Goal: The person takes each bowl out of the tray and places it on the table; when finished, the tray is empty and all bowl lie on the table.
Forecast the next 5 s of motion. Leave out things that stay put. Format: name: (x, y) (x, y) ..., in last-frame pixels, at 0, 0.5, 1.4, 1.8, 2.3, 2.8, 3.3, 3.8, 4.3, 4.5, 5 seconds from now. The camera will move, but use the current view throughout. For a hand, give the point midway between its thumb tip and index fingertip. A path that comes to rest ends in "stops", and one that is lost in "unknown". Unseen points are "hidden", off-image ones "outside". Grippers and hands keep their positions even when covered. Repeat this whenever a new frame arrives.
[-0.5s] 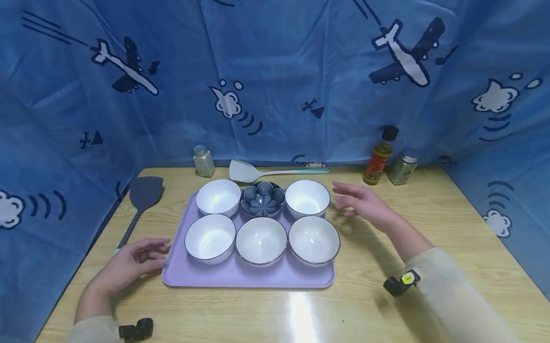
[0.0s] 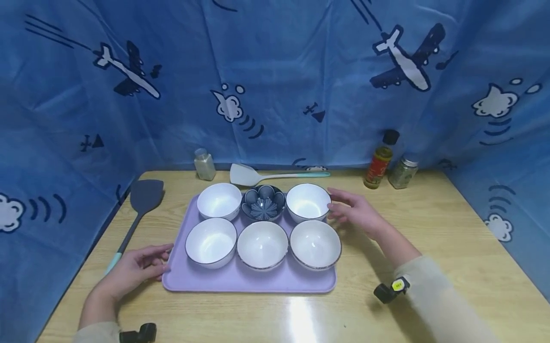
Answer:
white bowl with dark rim: (308, 203) (309, 203) (310, 202) (324, 194) (346, 191) (344, 196) stops
right hand: (325, 196) (325, 197) (325, 198) (338, 190) (359, 187) (358, 192) (359, 191) (365, 181) (331, 213) (330, 217) (323, 228)

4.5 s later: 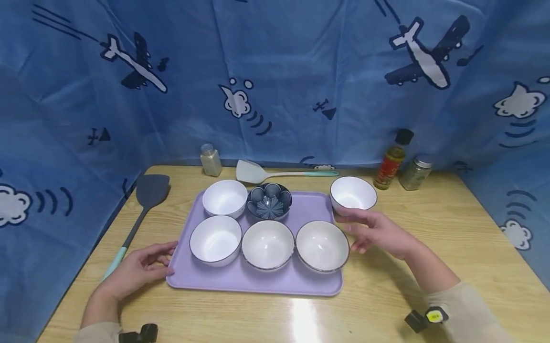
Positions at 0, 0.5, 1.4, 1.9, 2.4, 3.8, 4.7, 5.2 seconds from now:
cream bowl with brown rim: (322, 248) (322, 247) (347, 230) (389, 208) (408, 191) (399, 197) stops
right hand: (337, 217) (330, 229) (356, 218) (397, 201) (418, 187) (409, 193) (413, 191) (390, 189)

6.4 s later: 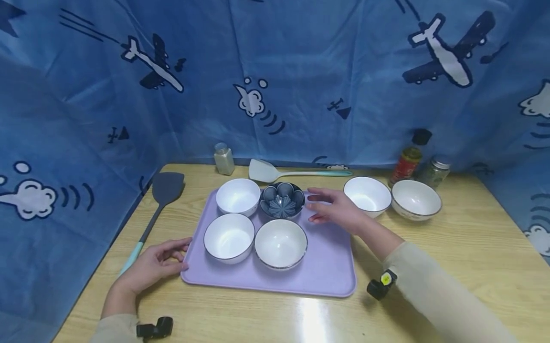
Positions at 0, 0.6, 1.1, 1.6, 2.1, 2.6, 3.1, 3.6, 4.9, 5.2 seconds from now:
dark blue flower-patterned bowl: (282, 201) (282, 201) (288, 197) (308, 204) (342, 211) (367, 226) (374, 233) (375, 236) (370, 238) (371, 238)
right hand: (306, 197) (296, 193) (302, 190) (322, 194) (354, 204) (376, 217) (382, 222) (384, 225) (381, 225) (386, 224)

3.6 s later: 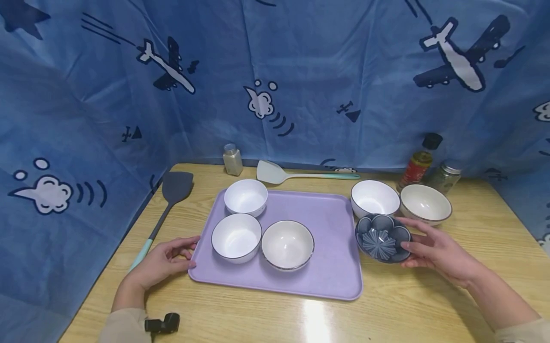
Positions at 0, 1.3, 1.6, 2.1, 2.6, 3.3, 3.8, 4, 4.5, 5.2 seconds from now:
cream bowl with brown rim: (287, 246) (287, 246) (287, 246) (287, 246) (287, 246) (287, 246) (288, 247) (290, 248) (316, 236) (380, 233)
right hand: (392, 229) (389, 229) (394, 228) (392, 218) (344, 212) (304, 231) (301, 233) (304, 234) (330, 223) (391, 220)

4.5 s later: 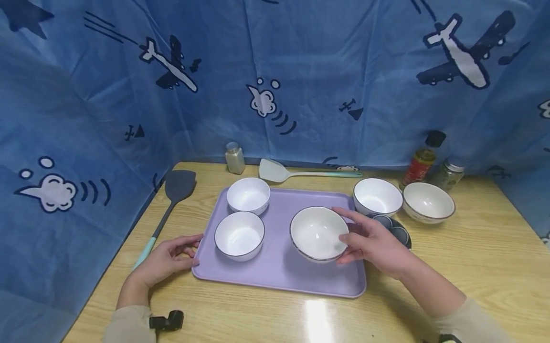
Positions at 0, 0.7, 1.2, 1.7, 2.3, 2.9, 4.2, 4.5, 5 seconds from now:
cream bowl with brown rim: (319, 234) (383, 231) (423, 232) (449, 233) (447, 241) (441, 244) stops
right hand: (332, 221) (394, 217) (434, 219) (459, 221) (456, 228) (451, 231) (464, 228) (458, 224) (404, 222)

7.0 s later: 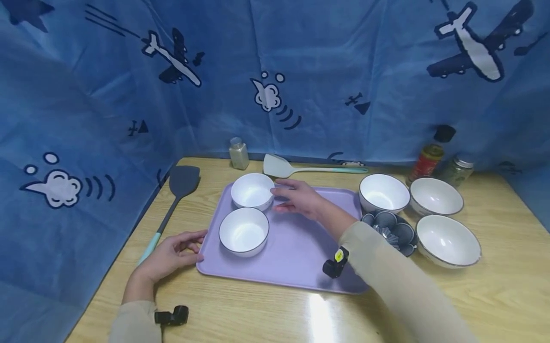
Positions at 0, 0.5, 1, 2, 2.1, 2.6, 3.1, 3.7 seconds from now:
plain white bowl: (253, 191) (253, 191) (258, 190) (300, 202) (306, 207) (333, 235) (360, 258) (389, 279)
right hand: (274, 185) (269, 187) (275, 186) (318, 192) (323, 196) (347, 220) (372, 236) (400, 254)

